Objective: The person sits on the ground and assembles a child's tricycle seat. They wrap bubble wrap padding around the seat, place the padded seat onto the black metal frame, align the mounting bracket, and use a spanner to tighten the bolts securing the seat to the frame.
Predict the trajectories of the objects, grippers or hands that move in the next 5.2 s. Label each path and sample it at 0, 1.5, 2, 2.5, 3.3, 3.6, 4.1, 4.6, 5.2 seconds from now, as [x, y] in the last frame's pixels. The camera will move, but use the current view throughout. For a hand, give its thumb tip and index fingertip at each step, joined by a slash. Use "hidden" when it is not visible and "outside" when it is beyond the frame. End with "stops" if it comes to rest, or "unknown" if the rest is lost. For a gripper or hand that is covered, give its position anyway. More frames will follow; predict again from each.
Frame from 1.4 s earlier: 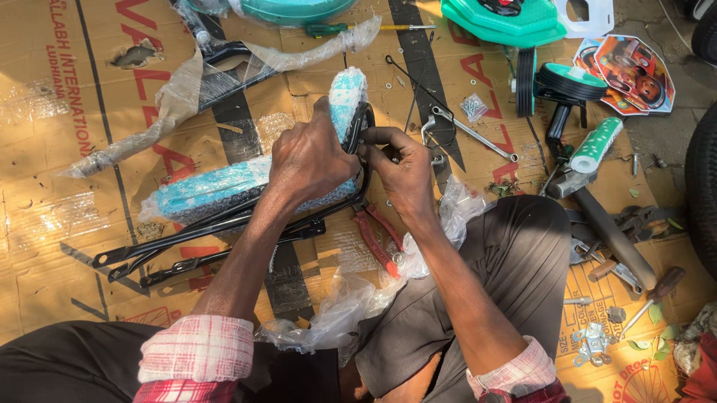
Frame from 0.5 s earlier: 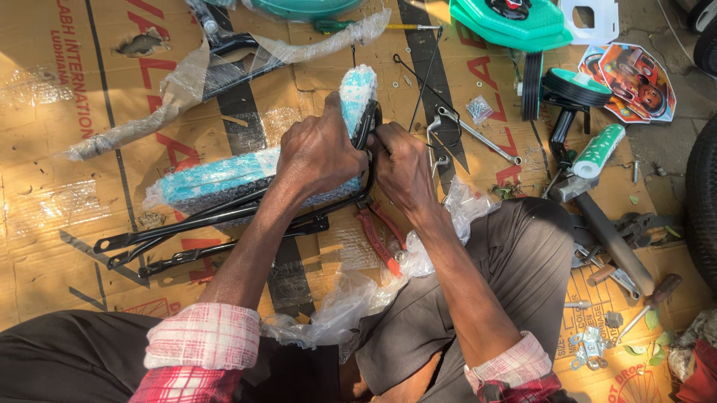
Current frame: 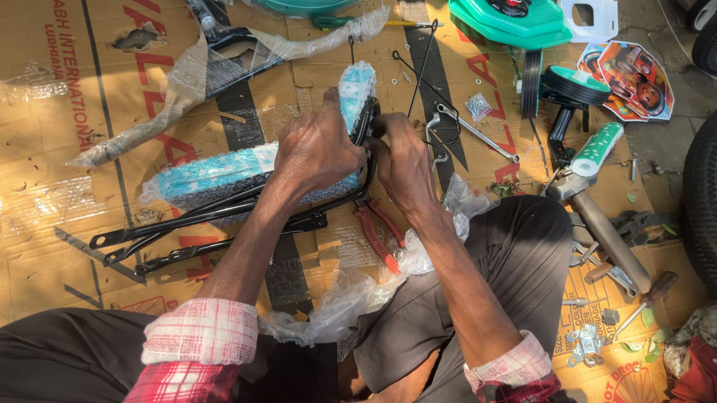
black metal seat frame: [237, 216] [266, 208] [271, 209] [269, 213] [273, 213] [275, 212] [267, 212] [239, 201] [239, 201]
right hand: [379, 137]/[376, 128] [383, 136]/[383, 136] [373, 155]/[373, 141] [372, 154]/[375, 146] [371, 156]/[377, 146] [373, 154]/[375, 147] [370, 154]/[377, 153] stops

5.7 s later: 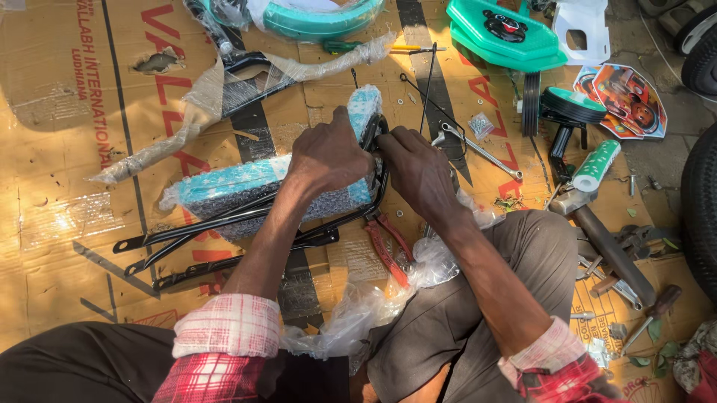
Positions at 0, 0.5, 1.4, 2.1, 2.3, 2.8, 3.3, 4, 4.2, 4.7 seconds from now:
bubble-wrapped blue padded seat: [271, 185] [271, 183] [295, 182] [273, 184] [263, 185] [273, 186] stops
Y-shaped socket spanner: [580, 316] hidden hidden [623, 293] [589, 218] [445, 175] [444, 186] [436, 168] [436, 172] [432, 177]
left hand: [358, 161]/[338, 128] [362, 162]/[339, 127] [343, 158]/[327, 90] [328, 151]/[313, 78] [355, 173]/[343, 112] [360, 177]/[349, 118] [366, 173]/[355, 113] [376, 169]/[383, 150] [368, 167]/[382, 150] [378, 168]/[383, 148]
right hand: [384, 159]/[383, 147] [385, 156]/[388, 150] [546, 300]/[548, 285] [632, 287]/[624, 286] [590, 221]/[584, 213] [427, 182]/[428, 173] [437, 196]/[424, 187] [431, 158]/[453, 145] [432, 186]/[441, 149] [436, 181]/[453, 165]

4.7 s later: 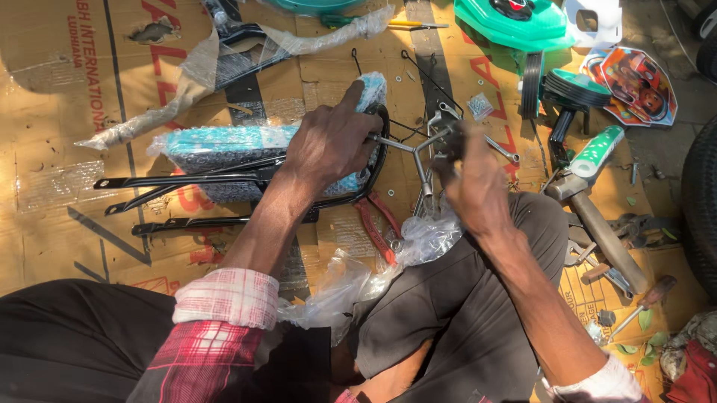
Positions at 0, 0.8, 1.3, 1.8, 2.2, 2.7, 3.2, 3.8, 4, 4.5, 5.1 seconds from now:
right hand: [427, 159]/[446, 145] [428, 129]/[420, 158] [429, 138]/[421, 163] [426, 141]/[422, 156] [423, 137]/[426, 159] [424, 140]/[422, 170] [421, 145]/[426, 168] [424, 140]/[424, 172] [428, 153]/[434, 156] [437, 150]/[438, 159] [430, 158]/[432, 155]

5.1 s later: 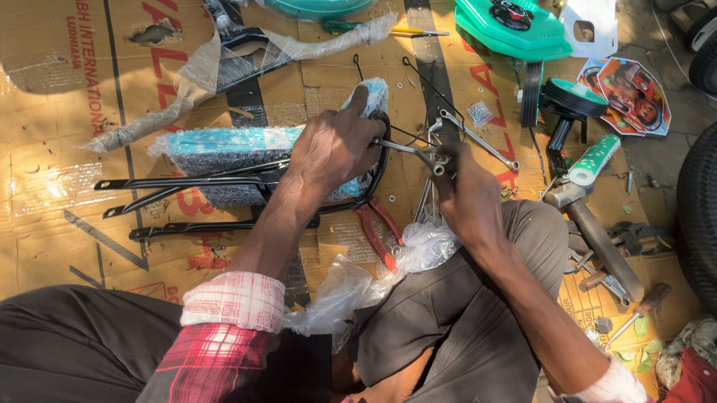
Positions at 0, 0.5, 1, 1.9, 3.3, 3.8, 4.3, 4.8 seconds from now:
Y-shaped socket spanner: [419, 152] [418, 155] [417, 156] [414, 162] [418, 165] [417, 168] stops
left hand: [371, 153]/[375, 134] [365, 155]/[374, 132] [366, 156]/[376, 130] [359, 144]/[359, 78] [381, 99]/[368, 83] [360, 149]/[373, 95] [363, 141]/[347, 91] [368, 136]/[354, 89]
right hand: [432, 165]/[433, 162] [434, 154]/[439, 156] [424, 143]/[412, 160] [420, 172]/[413, 157] [426, 175]/[420, 155] [420, 159]/[428, 162] [415, 183]/[408, 156] [413, 163]/[424, 168]

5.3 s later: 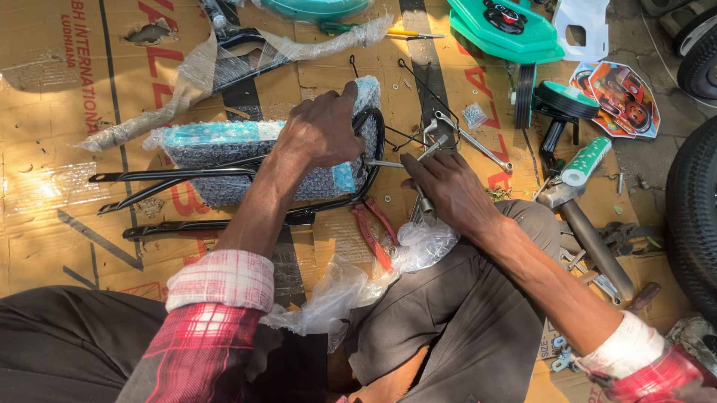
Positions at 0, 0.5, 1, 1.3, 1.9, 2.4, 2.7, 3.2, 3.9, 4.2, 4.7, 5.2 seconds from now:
bubble-wrapped blue padded seat: [255, 154] [259, 157] [259, 156] [258, 156] [257, 154] outside [334, 117] [334, 103] [291, 100] [318, 104] [304, 120] [312, 121]
black metal seat frame: [249, 184] [250, 184] [251, 184] [251, 184] [249, 184] [310, 27] [350, 100] [349, 74] [290, 87] [332, 90] [316, 102] [323, 100]
Y-shaped socket spanner: [412, 166] [410, 173] [414, 153] [406, 150] [428, 180] hidden hidden hidden hidden [400, 197] stops
left hand: [352, 144]/[345, 85] [353, 141]/[347, 84] [354, 149]/[346, 87] [349, 148]/[347, 88] [347, 128]/[338, 77] outside [268, 185]/[284, 160] [273, 195]/[300, 212] [213, 85]/[266, 84] [284, 96]/[294, 89] [238, 89]/[266, 77] [327, 130]/[297, 85]
right hand: [411, 189]/[410, 161] [404, 162]/[406, 189] [405, 157]/[402, 143] [396, 149]/[395, 144] [424, 174]/[442, 156] [466, 138]/[396, 142] [449, 107]/[386, 100] [405, 41]/[382, 45] [324, 94]/[336, 48] [341, 50]/[364, 34] [340, 86]/[347, 63] [345, 135]/[336, 101]

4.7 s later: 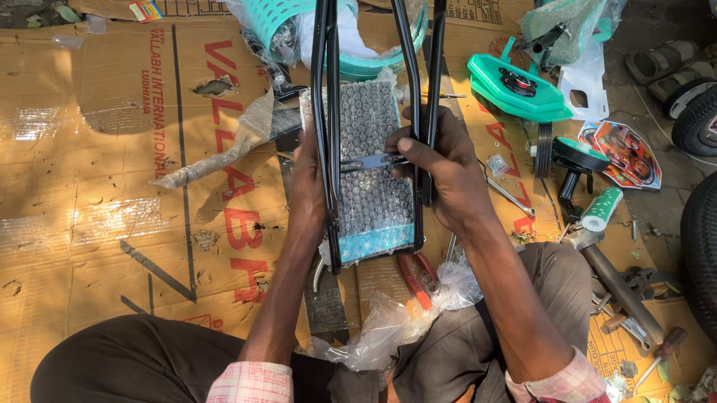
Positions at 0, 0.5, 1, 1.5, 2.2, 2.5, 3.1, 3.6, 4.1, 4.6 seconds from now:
bubble-wrapped blue padded seat: [364, 166] [367, 167] [374, 168] [372, 171] [380, 173] stops
black metal seat frame: [375, 151] [378, 149] [389, 154] [389, 156] [400, 159] [403, 165] stops
left hand: [307, 138]/[325, 128] [379, 175]/[354, 136] [389, 185]/[354, 130] [375, 178]/[348, 136] [388, 193]/[354, 127] [375, 185]/[364, 149] [374, 187]/[350, 127] [377, 186]/[353, 133] [379, 187]/[354, 132] [374, 182]/[356, 131]
right hand: [406, 140]/[410, 120] [397, 179]/[390, 151] [401, 179]/[404, 149] [408, 201]/[401, 175] [409, 178]/[409, 150] [400, 174]/[406, 160] [425, 179]/[411, 159] [394, 172]/[407, 161] stops

